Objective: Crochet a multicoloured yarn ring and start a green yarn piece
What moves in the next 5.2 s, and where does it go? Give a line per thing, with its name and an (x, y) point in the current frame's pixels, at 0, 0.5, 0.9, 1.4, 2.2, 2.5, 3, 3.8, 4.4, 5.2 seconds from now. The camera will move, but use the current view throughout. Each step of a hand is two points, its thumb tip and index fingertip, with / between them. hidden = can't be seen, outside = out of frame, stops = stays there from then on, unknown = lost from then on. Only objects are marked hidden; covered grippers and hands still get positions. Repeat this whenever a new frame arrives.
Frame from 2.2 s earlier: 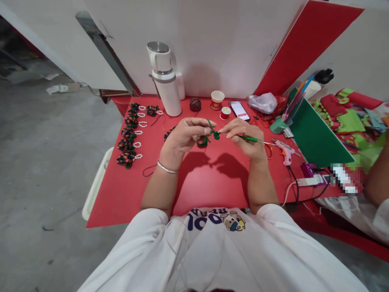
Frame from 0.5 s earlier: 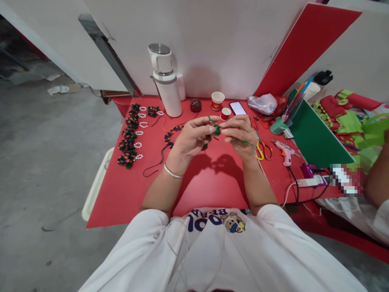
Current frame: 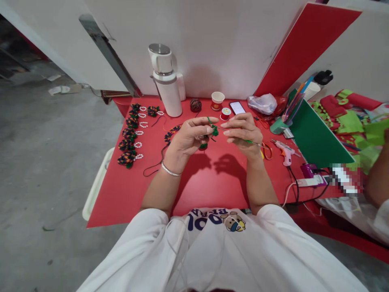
green-handled crochet hook: (244, 140) (247, 142) (247, 139) (243, 143) (245, 142) (248, 140) (250, 136) (252, 139) (246, 147) (250, 149)
left hand: (215, 132)/(217, 122) (212, 136)/(215, 128) (221, 132)/(217, 122) (221, 131)/(219, 120) (214, 131)/(216, 120) (210, 137)/(215, 128) (215, 135)/(218, 124) (223, 137)/(222, 118) (225, 133)/(223, 117) (222, 135)/(222, 120)
right hand: (223, 142)/(223, 136) (226, 146)/(224, 139) (228, 143)/(225, 136) (222, 141)/(221, 136) (224, 141)/(225, 133) (226, 145)/(222, 139) (228, 139)/(224, 136) (231, 138)/(228, 136) (227, 143)/(225, 138) (230, 146)/(229, 143)

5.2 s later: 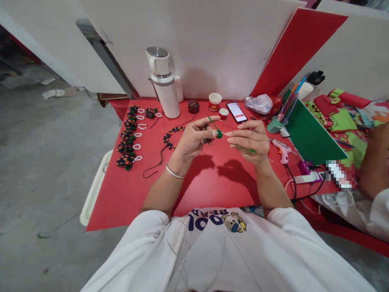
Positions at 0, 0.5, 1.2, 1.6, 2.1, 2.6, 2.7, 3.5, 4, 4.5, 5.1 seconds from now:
green-handled crochet hook: (248, 148) (254, 144) (252, 140) (251, 139) (249, 139) (249, 138) (248, 139) (255, 137) (242, 140) (243, 139) (238, 144)
small green yarn crochet piece: (219, 134) (221, 138) (220, 139) (220, 141) (220, 140) (220, 142) (220, 142) (219, 149) (224, 138) (224, 135) (222, 132)
left hand: (220, 134)/(220, 120) (224, 138)/(225, 123) (225, 138)/(226, 123) (224, 140)/(227, 124) (224, 139)/(226, 123) (223, 141)/(228, 126) (223, 142)/(228, 124) (220, 149)/(234, 134) (228, 138)/(227, 119) (225, 136)/(224, 119) (223, 130)/(221, 117)
right hand: (228, 145)/(227, 142) (234, 146)/(230, 141) (235, 141)/(232, 139) (238, 141)/(233, 139) (236, 140)/(232, 138) (238, 141)/(233, 137) (238, 141)/(233, 137) (242, 147)/(237, 144) (230, 141)/(226, 136) (230, 139)/(227, 135) (226, 140)/(223, 136)

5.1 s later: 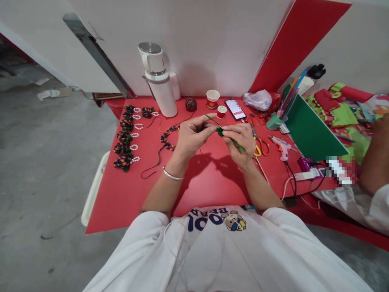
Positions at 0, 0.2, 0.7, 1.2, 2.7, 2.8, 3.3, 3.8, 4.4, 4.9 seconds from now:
green-handled crochet hook: (236, 144) (236, 144) (243, 140) (242, 140) (243, 137) (243, 137) (239, 141) (233, 143) (231, 149) (240, 146)
left hand: (220, 129)/(218, 116) (220, 130)/(218, 115) (216, 129)/(215, 113) (217, 128)/(214, 113) (216, 128)/(215, 116) (216, 128)/(215, 116) (213, 126)/(212, 117) (213, 125)/(212, 114) (217, 132)/(215, 116) (215, 133)/(215, 119)
right hand: (223, 139)/(221, 135) (224, 139)/(221, 135) (230, 137)/(226, 136) (228, 136)/(224, 136) (230, 134)/(226, 136) (229, 134)/(225, 135) (224, 137)/(221, 137) (220, 138)/(218, 136) (217, 143)/(215, 138) (222, 145)/(218, 143)

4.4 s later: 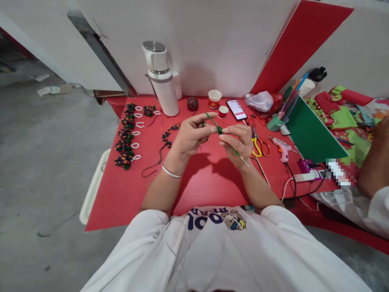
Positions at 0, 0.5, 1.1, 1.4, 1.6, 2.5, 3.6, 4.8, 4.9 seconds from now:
green-handled crochet hook: (233, 148) (242, 146) (247, 138) (242, 140) (241, 141) (243, 141) (237, 136) (246, 144) (247, 144)
left hand: (220, 131)/(218, 116) (218, 132)/(217, 119) (219, 134)/(220, 122) (222, 134)/(221, 121) (222, 130)/(220, 119) (229, 131)/(221, 115) (223, 124)/(214, 105) (219, 134)/(220, 118) (219, 136)/(220, 121)
right hand: (219, 142)/(217, 137) (224, 145)/(220, 143) (235, 140)/(230, 139) (229, 141)/(225, 138) (227, 143)/(223, 139) (230, 141)/(225, 136) (227, 134)/(221, 127) (226, 145)/(224, 139) (227, 147)/(225, 140)

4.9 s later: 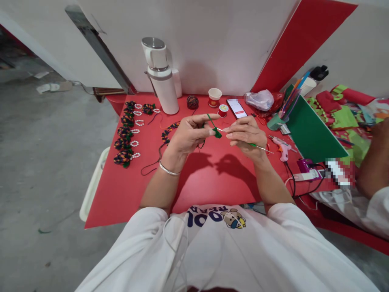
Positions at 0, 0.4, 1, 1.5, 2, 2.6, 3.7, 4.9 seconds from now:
green-handled crochet hook: (247, 143) (250, 140) (244, 135) (246, 137) (246, 136) (246, 135) (247, 137) (240, 144)
small green yarn crochet piece: (218, 134) (215, 142) (224, 134) (216, 133) (217, 133) (221, 132) (217, 133) (218, 130)
left hand: (218, 134)/(220, 119) (216, 141)/(220, 130) (226, 136)/(224, 122) (219, 129)/(217, 121) (219, 129)/(217, 120) (218, 131)/(220, 118) (219, 128)/(216, 116) (223, 126)/(219, 116)
right hand: (227, 145)/(224, 138) (235, 146)/(230, 142) (230, 137)/(224, 132) (233, 137)/(227, 138) (234, 136)/(227, 137) (235, 133)/(229, 135) (233, 135)/(228, 138) (227, 141)/(222, 140)

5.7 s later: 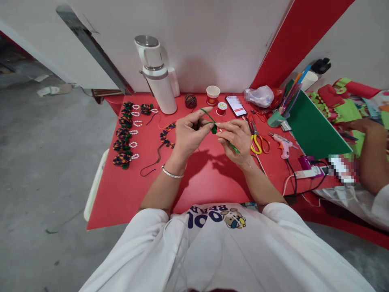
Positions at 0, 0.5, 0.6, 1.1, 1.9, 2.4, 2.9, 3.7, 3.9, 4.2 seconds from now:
green-handled crochet hook: (233, 146) (236, 142) (238, 138) (240, 138) (242, 134) (242, 134) (241, 133) (247, 136) (250, 136) (242, 136)
small green yarn crochet piece: (214, 130) (216, 129) (216, 129) (215, 131) (214, 130) (219, 130) (219, 138) (216, 142) (214, 143) (218, 140)
left hand: (216, 124)/(214, 110) (216, 125)/(214, 109) (216, 126)/(213, 109) (215, 127)/(213, 111) (219, 126)/(216, 110) (221, 129)/(215, 110) (220, 137)/(222, 117) (216, 141)/(225, 124) (215, 142)/(225, 126) (223, 139)/(224, 122)
right hand: (218, 140)/(214, 137) (220, 141)/(215, 133) (223, 140)/(217, 132) (226, 140)/(221, 138) (233, 134)/(226, 133) (233, 133)/(226, 132) (238, 133)/(229, 133) (236, 143)/(230, 141) (239, 144)/(233, 142) (238, 137)/(230, 135)

